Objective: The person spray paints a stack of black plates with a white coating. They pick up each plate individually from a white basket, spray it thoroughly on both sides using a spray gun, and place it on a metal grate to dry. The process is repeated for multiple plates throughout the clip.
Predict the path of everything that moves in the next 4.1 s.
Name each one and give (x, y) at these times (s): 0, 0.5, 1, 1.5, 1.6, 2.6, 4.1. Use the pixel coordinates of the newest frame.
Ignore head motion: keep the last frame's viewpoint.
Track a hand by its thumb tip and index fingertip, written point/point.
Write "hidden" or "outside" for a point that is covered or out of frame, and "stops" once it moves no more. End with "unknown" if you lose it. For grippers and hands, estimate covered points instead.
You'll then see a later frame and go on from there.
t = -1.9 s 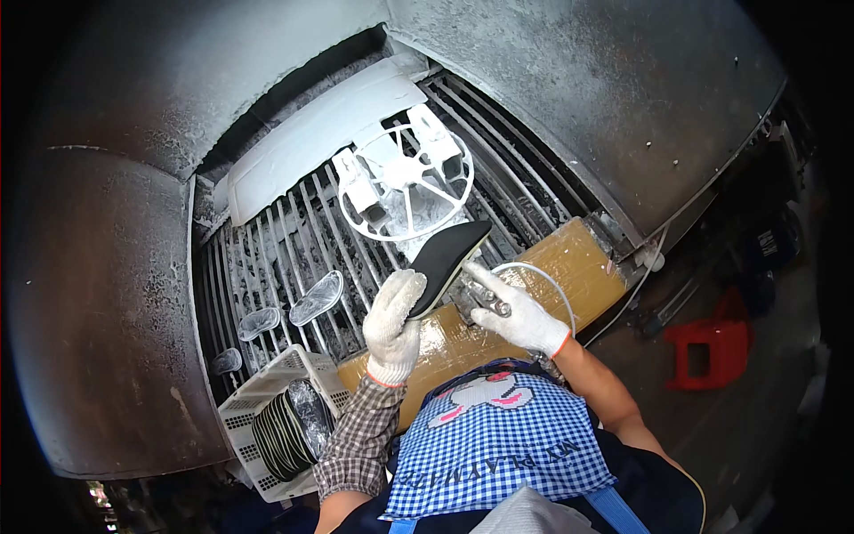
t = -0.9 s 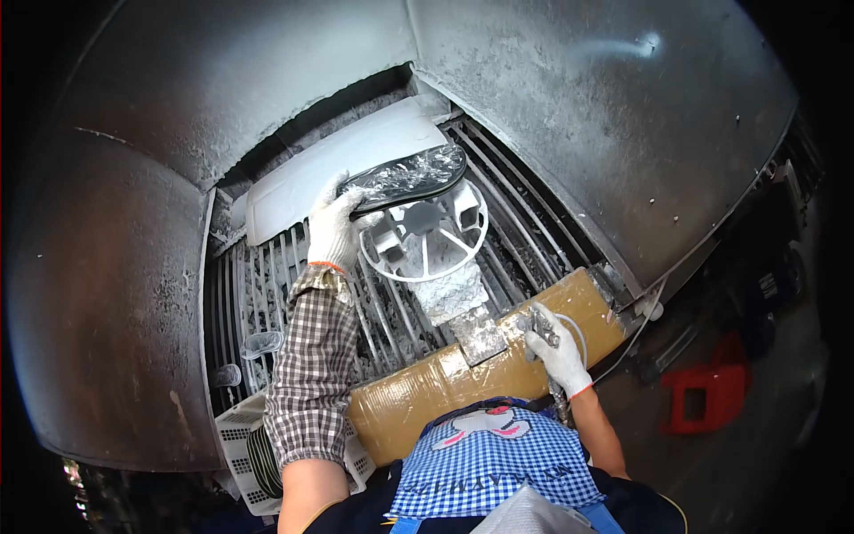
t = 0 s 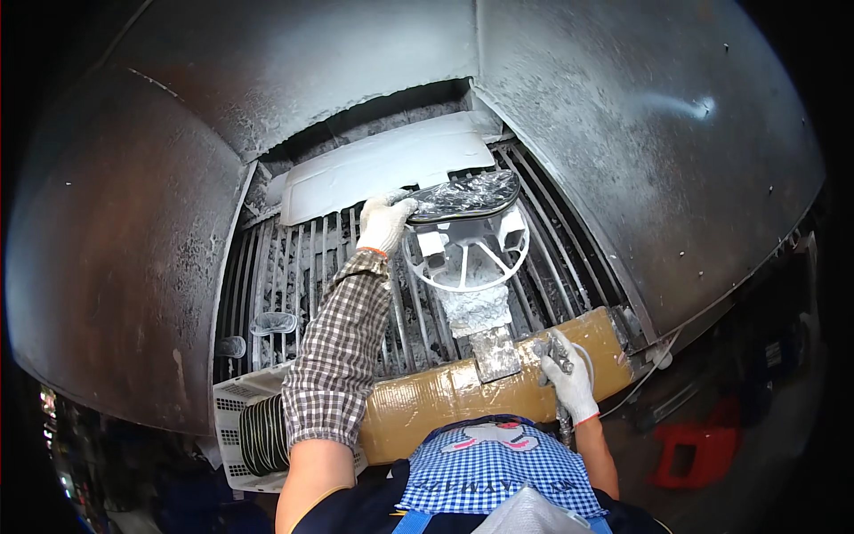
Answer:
metal spray gun: (555, 352) (553, 354) (523, 298) (476, 262) (483, 260) (529, 258) (585, 277)
left hand: (413, 200)/(410, 193) (413, 197)/(398, 189) (442, 299)/(444, 290) (459, 295)/(472, 289) (459, 294)/(470, 288) (445, 294)/(456, 282) (430, 289)/(436, 288)
right hand: (544, 362)/(552, 333) (542, 362)/(550, 334) (513, 315)/(514, 275) (464, 274)/(464, 232) (471, 269)/(472, 231) (518, 268)/(525, 232) (579, 285)/(583, 252)

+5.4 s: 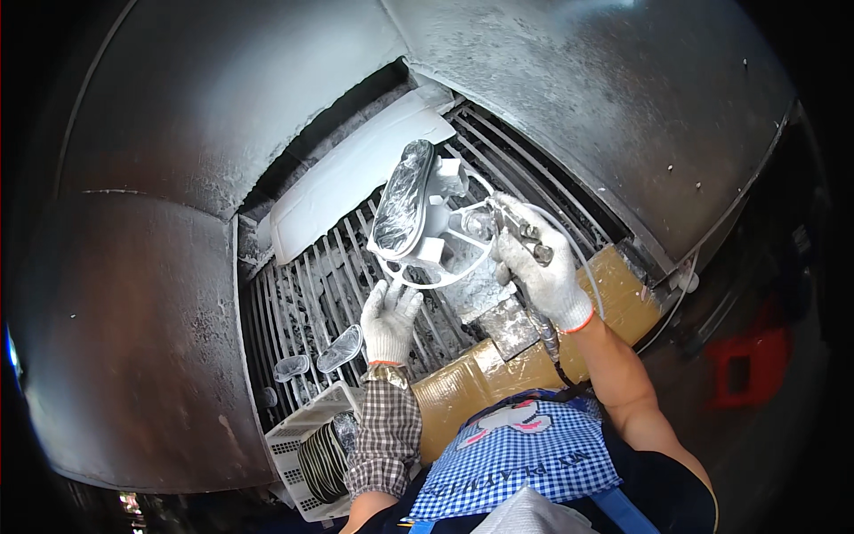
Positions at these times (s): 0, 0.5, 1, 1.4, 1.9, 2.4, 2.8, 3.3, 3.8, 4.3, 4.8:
black shoe sole with plastic film: (403, 199) (406, 197) (410, 195) (411, 196) (399, 196) (393, 200) (383, 204) (376, 209) (381, 206) (385, 204) (392, 200)
metal spray gun: (508, 226) (509, 213) (525, 202) (527, 201) (458, 248) (476, 238) (425, 274) (453, 255) (459, 258) (499, 221) (541, 210)
left hand: (376, 291)/(387, 283) (357, 283)/(369, 275) (348, 270)/(360, 263) (366, 275)/(372, 272) (406, 291)/(421, 281) (415, 289)/(429, 274) (427, 286)/(441, 271) (433, 286)/(450, 271) (428, 287)/(441, 275) (417, 290)/(431, 275) (404, 290)/(417, 279)
right hand: (500, 244)/(498, 203) (496, 229)/(498, 188) (514, 214)/(518, 176) (511, 209)/(515, 173) (450, 270)/(445, 228) (465, 256)/(464, 217) (422, 295)/(411, 244) (442, 273)/(441, 229) (450, 277)/(445, 232) (488, 235)/(490, 196) (529, 217)/(535, 177)

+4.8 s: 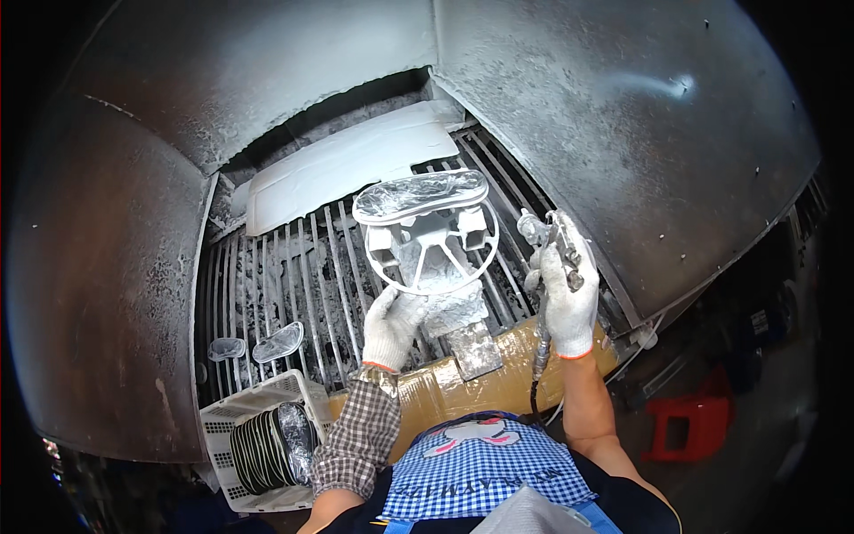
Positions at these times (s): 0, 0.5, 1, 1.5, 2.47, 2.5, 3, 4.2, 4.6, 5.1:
black shoe sole with plastic film: (420, 198) (422, 194) (424, 196) (427, 197) (426, 196) (430, 196) (427, 196) (417, 199) (306, 268) (363, 340)
metal spray gun: (555, 246) (558, 266) (554, 278) (531, 280) (543, 246) (546, 248) (504, 262) (556, 345) (539, 352) (526, 349)
left hand: (388, 291)/(402, 283) (407, 297)/(418, 292) (403, 293)/(416, 281) (373, 287)/(385, 278) (349, 260)/(356, 256) (356, 262)/(361, 260) (389, 286)/(403, 277) (438, 200)/(435, 195) (313, 270)/(314, 259) (365, 339)/(368, 332)
right hand: (546, 249)/(555, 215) (553, 275)/(556, 238) (549, 291)/(548, 253) (528, 291)/(523, 255) (536, 254)/(539, 222) (539, 254)/(543, 223) (490, 277)/(494, 238) (552, 351)/(554, 326) (534, 356)/(534, 334) (521, 355)/(522, 333)

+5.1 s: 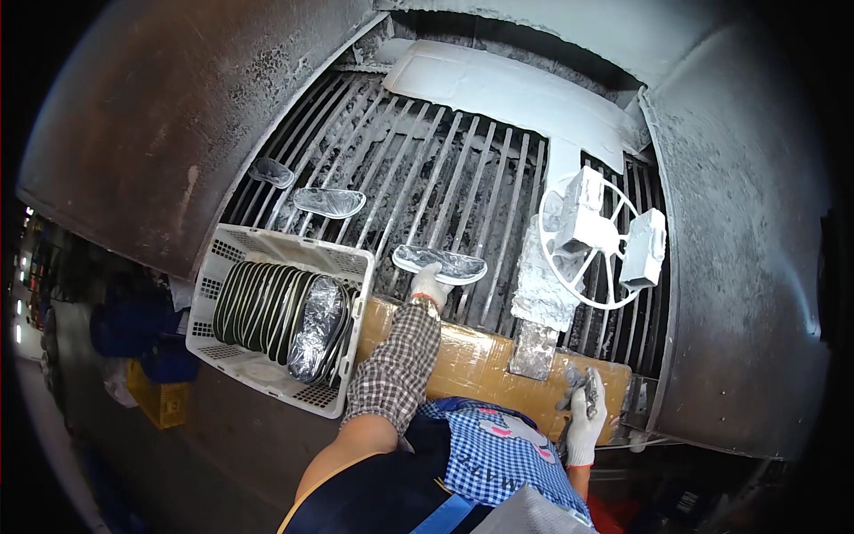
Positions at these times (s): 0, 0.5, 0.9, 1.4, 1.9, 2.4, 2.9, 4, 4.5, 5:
black shoe sole with plastic film: (439, 263) (425, 215) (425, 215) (425, 215) (425, 215) (425, 215) (425, 215) (425, 215) hidden hidden
black shoe sole with plastic film: (315, 327) (315, 327) (315, 327) (317, 322) (314, 306) (401, 289) (567, 345) (580, 343) (623, 226) (623, 205)
metal spray gun: (583, 388) (581, 385) (572, 384) (564, 384) (574, 385) (581, 387) (572, 382) (576, 378) (587, 389) (586, 392)
left hand: (436, 261)/(442, 257) (454, 256)/(454, 260) (399, 313)/(391, 292) (321, 375)/(280, 335) (292, 334)/(289, 321) (352, 301)/(351, 274) (517, 345)/(549, 335) (525, 344)/(556, 333) (580, 195)/(578, 169) (598, 171)/(596, 152)
right hand: (578, 391)/(588, 372) (576, 388)/(584, 367) (570, 388)/(581, 367) (560, 383)/(566, 359) (564, 388)/(576, 363) (573, 394)/(585, 368) (560, 395)/(583, 359) (567, 383)/(591, 350) (581, 394)/(595, 372) (580, 394)/(595, 374)

